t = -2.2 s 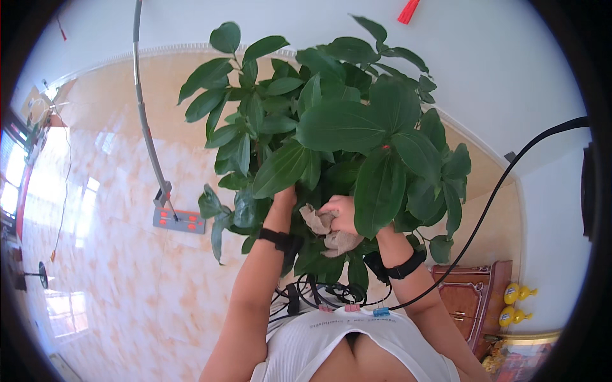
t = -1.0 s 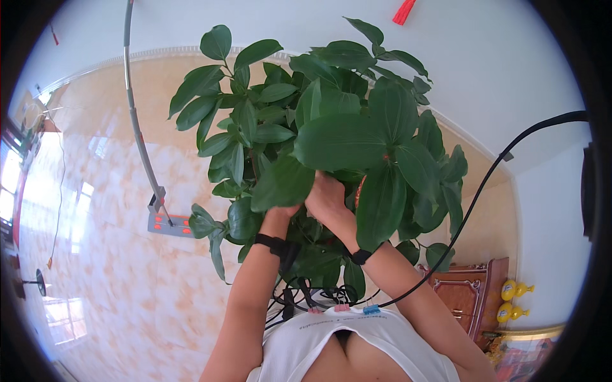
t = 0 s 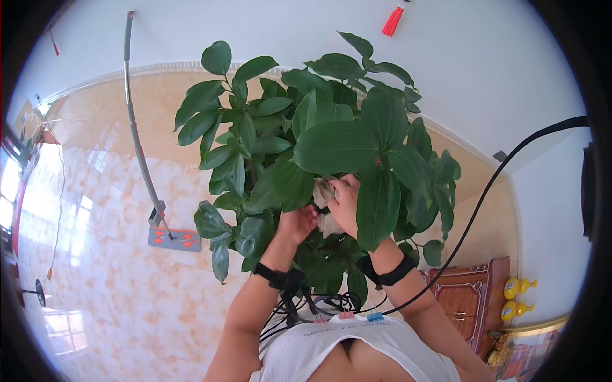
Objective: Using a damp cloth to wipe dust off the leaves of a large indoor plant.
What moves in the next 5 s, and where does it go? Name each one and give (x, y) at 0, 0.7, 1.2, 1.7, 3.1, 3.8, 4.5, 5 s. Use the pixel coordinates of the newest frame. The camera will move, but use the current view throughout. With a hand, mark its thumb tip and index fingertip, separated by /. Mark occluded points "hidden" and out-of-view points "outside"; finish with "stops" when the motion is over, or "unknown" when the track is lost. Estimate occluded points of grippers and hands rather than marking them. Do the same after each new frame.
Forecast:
crumpled beige cloth: (326, 202) (336, 200) (314, 200) (320, 212) (467, 298) (461, 240) (417, 228) (390, 217)
left hand: (298, 192)/(307, 196) (319, 167)/(332, 162) (307, 179)/(305, 164) (289, 173)/(298, 165) (456, 310)/(466, 280) (457, 255)/(457, 234) (419, 261)/(410, 257) (364, 205)/(362, 193)
right hand: (335, 199)/(335, 183) (350, 202)/(346, 181) (327, 199)/(325, 170) (318, 177)/(318, 170) (477, 296)/(477, 281) (466, 238)/(452, 229) (424, 220)/(411, 225) (388, 212)/(380, 201)

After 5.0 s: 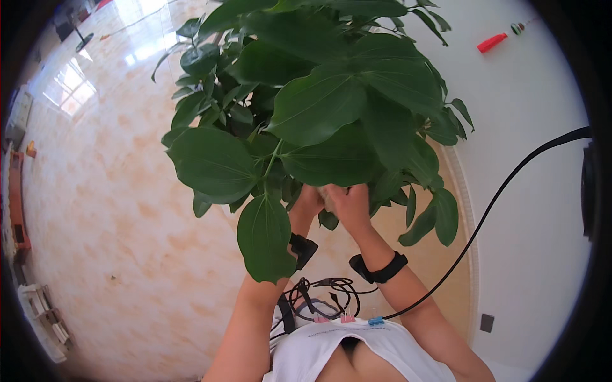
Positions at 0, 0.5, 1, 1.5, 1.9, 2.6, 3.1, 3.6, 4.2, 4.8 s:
crumpled beige cloth: (324, 194) (345, 188) hidden hidden hidden (345, 207) (336, 207) (322, 210) (314, 196) hidden
left hand: (321, 168)/(332, 161) (325, 164)/(341, 160) (329, 169)/(344, 166) (335, 163)/(350, 161) (334, 161)/(349, 158) (332, 168)/(347, 166) (331, 166)/(343, 164) (308, 146)/(313, 143) (304, 147)/(314, 143) (291, 162)/(301, 160)
right hand: (327, 182)/(333, 167) (342, 186)/(345, 173) (347, 164)/(357, 153) (342, 167)/(349, 156) (346, 170)/(354, 158) (340, 205)/(341, 195) (345, 209)/(341, 197) (330, 197)/(313, 190) (324, 155)/(333, 144) (324, 146)/(332, 135)

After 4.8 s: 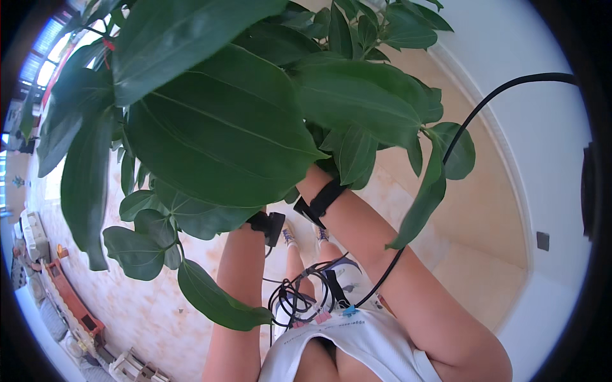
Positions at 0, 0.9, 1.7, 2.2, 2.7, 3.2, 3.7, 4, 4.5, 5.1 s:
crumpled beige cloth: hidden hidden (266, 198) (263, 197) (260, 197) (257, 196) (256, 207) (259, 216) hidden hidden
left hand: (251, 153)/(262, 143) (254, 142)/(267, 133) (246, 156)/(249, 154) (253, 154)/(260, 145) (255, 161)/(258, 152) (238, 193)/(242, 182) (234, 208)/(235, 199) (236, 198)/(237, 189) (223, 152)/(231, 139) (222, 172)/(231, 160)
right hand: (264, 125)/(267, 109) (279, 131)/(276, 117) (265, 197)/(264, 189) (265, 159)/(268, 143) (259, 157)/(262, 143) (252, 184)/(245, 182) (249, 203)/(246, 192) (251, 204)/(247, 201) (225, 154)/(222, 135) (238, 151)/(241, 134)

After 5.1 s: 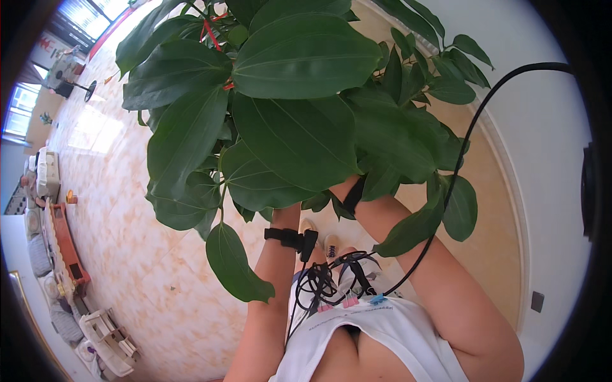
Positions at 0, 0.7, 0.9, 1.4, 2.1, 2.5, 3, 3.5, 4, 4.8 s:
crumpled beige cloth: hidden hidden (314, 176) (329, 229) (330, 174) (338, 188) (334, 212) (353, 142) (327, 155) (345, 195)
left hand: (278, 157)/(288, 149) (273, 154)/(283, 145) (276, 161)/(284, 152) (287, 186)/(287, 179) (311, 169)/(327, 162) (304, 167)/(323, 160) (300, 168)/(321, 160) (349, 186)/(360, 183) (350, 172)/(355, 176) (293, 186)/(321, 162)
right hand: (303, 141)/(308, 128) (302, 131)/(309, 118) (299, 154)/(301, 139) (327, 235)/(316, 216) (331, 183)/(331, 164) (337, 191)/(333, 170) (325, 205)/(323, 197) (350, 129)/(345, 127) (332, 156)/(317, 135) (346, 202)/(337, 187)

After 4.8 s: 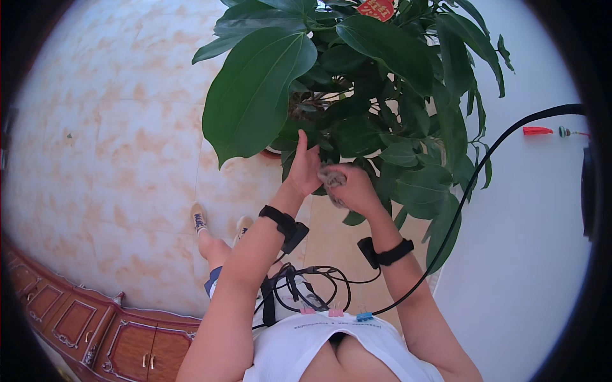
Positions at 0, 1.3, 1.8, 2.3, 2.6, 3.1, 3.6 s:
crumpled beige cloth: (333, 181) (311, 190) (315, 159) (317, 217) (323, 235) (291, 209) (282, 160)
left hand: (297, 130)/(334, 136) (290, 147)/(329, 153) (290, 148)/(325, 151) (291, 143)/(324, 146) (292, 156)/(316, 156) (273, 172)/(300, 173) (270, 156)/(273, 153)
right hand: (329, 188)/(329, 169) (317, 196)/(314, 176) (323, 166)/(327, 141) (315, 218)/(316, 197) (323, 238)/(318, 217) (293, 222)/(290, 192) (282, 156)/(285, 143)

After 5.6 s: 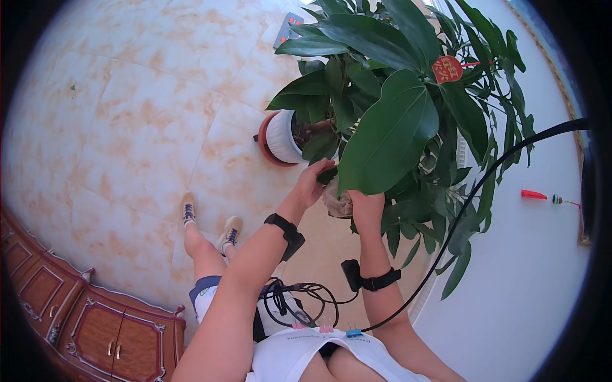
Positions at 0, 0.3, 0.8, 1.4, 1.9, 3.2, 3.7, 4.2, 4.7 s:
crumpled beige cloth: (337, 199) (324, 212) (282, 177) (333, 155) (347, 168) (346, 143) (324, 151) (323, 155) (326, 159)
left hand: (321, 157)/(336, 162) (317, 157)/(337, 162) (305, 168)/(318, 160) (309, 143)/(336, 150) (311, 144)/(342, 156) (323, 140)/(332, 139) (310, 126)/(333, 134) (320, 161)/(333, 158) (307, 139)/(338, 151)
right hand: (348, 184)/(362, 169) (333, 207)/(331, 189) (299, 172)/(291, 159) (327, 164)/(332, 147) (350, 172)/(351, 157) (340, 134)/(353, 128) (318, 159)/(329, 148) (313, 154)/(325, 146) (321, 163)/(329, 149)

